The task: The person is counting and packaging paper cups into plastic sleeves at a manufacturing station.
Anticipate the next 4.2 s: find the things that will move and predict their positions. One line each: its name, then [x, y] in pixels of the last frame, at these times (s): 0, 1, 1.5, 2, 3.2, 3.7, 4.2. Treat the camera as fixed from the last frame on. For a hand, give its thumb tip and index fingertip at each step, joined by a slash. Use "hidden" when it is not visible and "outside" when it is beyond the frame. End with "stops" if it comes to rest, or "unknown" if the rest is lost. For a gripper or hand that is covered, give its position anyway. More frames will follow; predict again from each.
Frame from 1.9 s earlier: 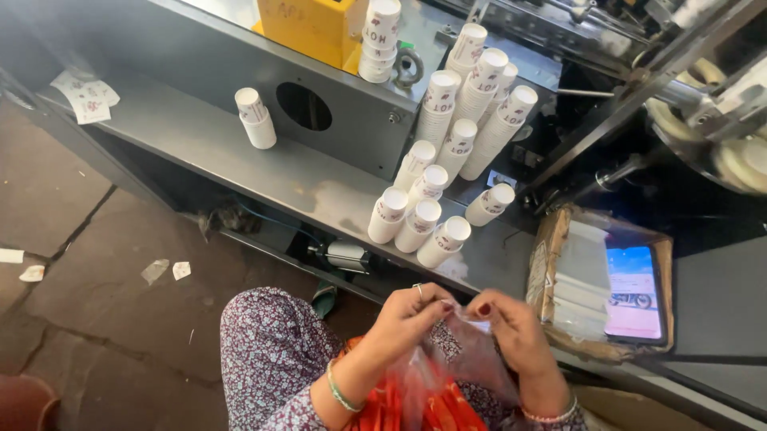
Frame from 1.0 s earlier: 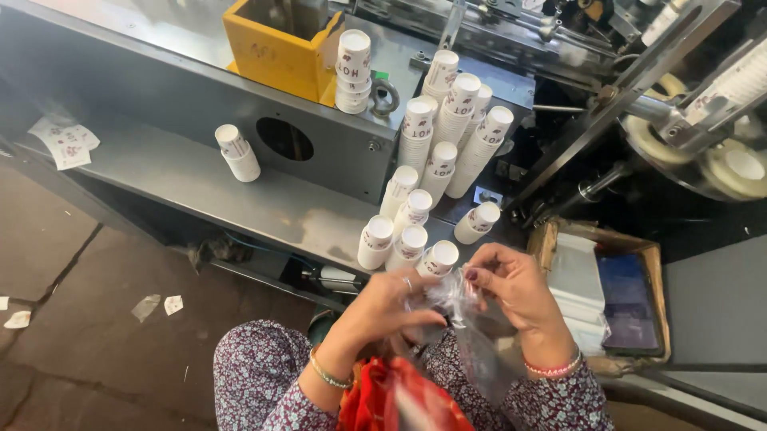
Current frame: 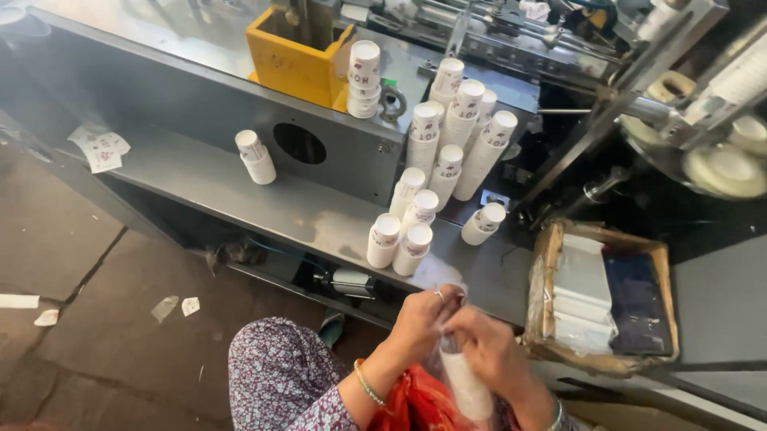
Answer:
stack of white paper cups: [445, 175] [445, 175] [445, 168] [441, 264] [436, 267] stops
bunch of clear plastic sleeves: [433, 373] [430, 382] [389, 386] [409, 371] [416, 364] [424, 357] [409, 377]
left hand: [455, 303]/[458, 296] [467, 337]/[463, 341] [430, 330]/[428, 336] [438, 298]/[434, 306] [439, 295]/[435, 304] [433, 291]/[432, 299] [458, 339]/[456, 336]
right hand: [465, 333]/[451, 325] [611, 387]/[604, 373] [438, 167]/[455, 152] [461, 279]/[456, 246] [512, 250]/[522, 230] [480, 332]/[478, 339] [486, 365]/[479, 368]

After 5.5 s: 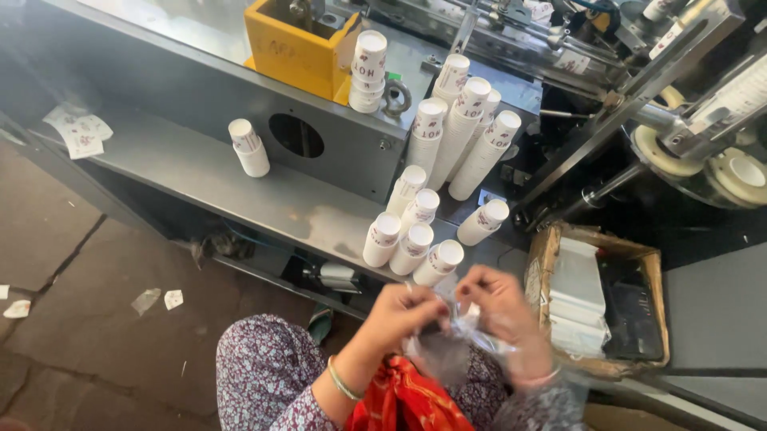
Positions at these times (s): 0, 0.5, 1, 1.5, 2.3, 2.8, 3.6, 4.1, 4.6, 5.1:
stack of white paper cups: [439, 262] [437, 282] [459, 386] [539, 413] hidden hidden hidden hidden hidden hidden
stack of white paper cups: [419, 210] [419, 210] [419, 210] [419, 210] [419, 210] [419, 210] [421, 214] [447, 260] stops
clear plastic sleeve: [458, 332] [446, 300] [457, 377] [537, 413] hidden hidden hidden hidden hidden hidden
clear plastic sleeve: hidden hidden hidden hidden [448, 341] [472, 346] [436, 362] [462, 352] [449, 345] [463, 348]
bunch of clear plastic sleeves: [417, 353] [417, 343] [425, 355] [435, 370] [421, 386] [405, 359] [405, 389] hidden hidden hidden
left hand: [444, 312]/[440, 320] [411, 285]/[411, 284] [455, 328]/[459, 318] [455, 322]/[459, 327] [441, 316]/[443, 303] [404, 300]/[414, 297] [429, 341]/[414, 345] [436, 352]/[453, 343] [433, 313]/[441, 305] [473, 362]/[462, 361]
right hand: [460, 289]/[461, 294] [448, 271]/[443, 266] [476, 324]/[473, 321] [559, 403]/[562, 382] [442, 339]/[446, 319] [478, 362]/[473, 342] [428, 218]/[438, 204] [469, 281]/[476, 268] [471, 321]/[458, 330] [449, 306]/[454, 314]

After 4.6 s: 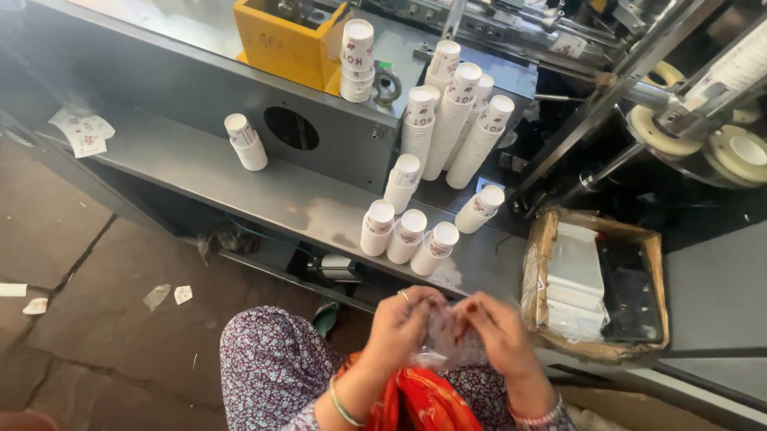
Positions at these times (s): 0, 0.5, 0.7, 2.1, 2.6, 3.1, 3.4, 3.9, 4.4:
stack of white paper cups: [434, 248] [434, 248] [434, 248] [513, 372] hidden hidden hidden hidden hidden
stack of white paper cups: [401, 182] [401, 182] [401, 182] [401, 182] [401, 182] [436, 216] [426, 256] [434, 254] [434, 254]
clear plastic sleeve: [446, 335] [460, 338] [442, 300] [513, 372] hidden hidden hidden hidden hidden
clear plastic sleeve: hidden hidden hidden hidden hidden hidden hidden [445, 343] [454, 364]
bunch of clear plastic sleeves: hidden hidden hidden [468, 345] [422, 363] [389, 368] [406, 370] hidden hidden
left hand: [429, 304]/[437, 297] [469, 352]/[458, 351] [428, 279]/[434, 285] [470, 333]/[471, 336] [437, 319]/[437, 321] [423, 322]/[421, 327] [437, 340]/[434, 334] [412, 310]/[422, 297] [443, 329]/[448, 326]
right hand: [468, 311]/[456, 321] [447, 298]/[453, 305] [485, 245]/[484, 244] [528, 379]/[542, 366] [476, 253]/[479, 242] [440, 215]/[450, 202] [442, 261]/[453, 247] [459, 325]/[466, 323] [482, 355]/[503, 357]

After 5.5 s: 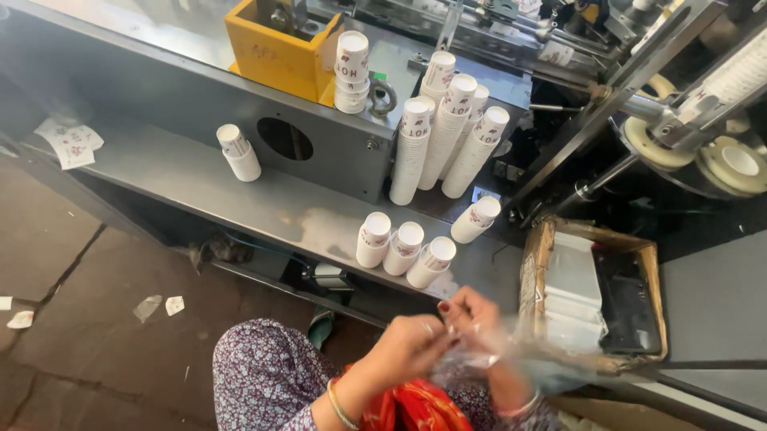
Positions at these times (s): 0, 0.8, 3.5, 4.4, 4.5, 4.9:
stack of white paper cups: [431, 262] [438, 320] hidden hidden hidden hidden
stack of white paper cups: [413, 129] [413, 129] [413, 129] [456, 239] [471, 266] [464, 277]
clear plastic sleeve: [503, 353] [442, 335] hidden hidden hidden hidden
left hand: [451, 342]/[440, 343] [412, 289]/[413, 286] unknown
right hand: [447, 304]/[453, 309] [438, 273]/[437, 270] [618, 300]/[626, 258] [477, 235]/[465, 210] [493, 272]/[466, 241] [460, 298]/[465, 253]

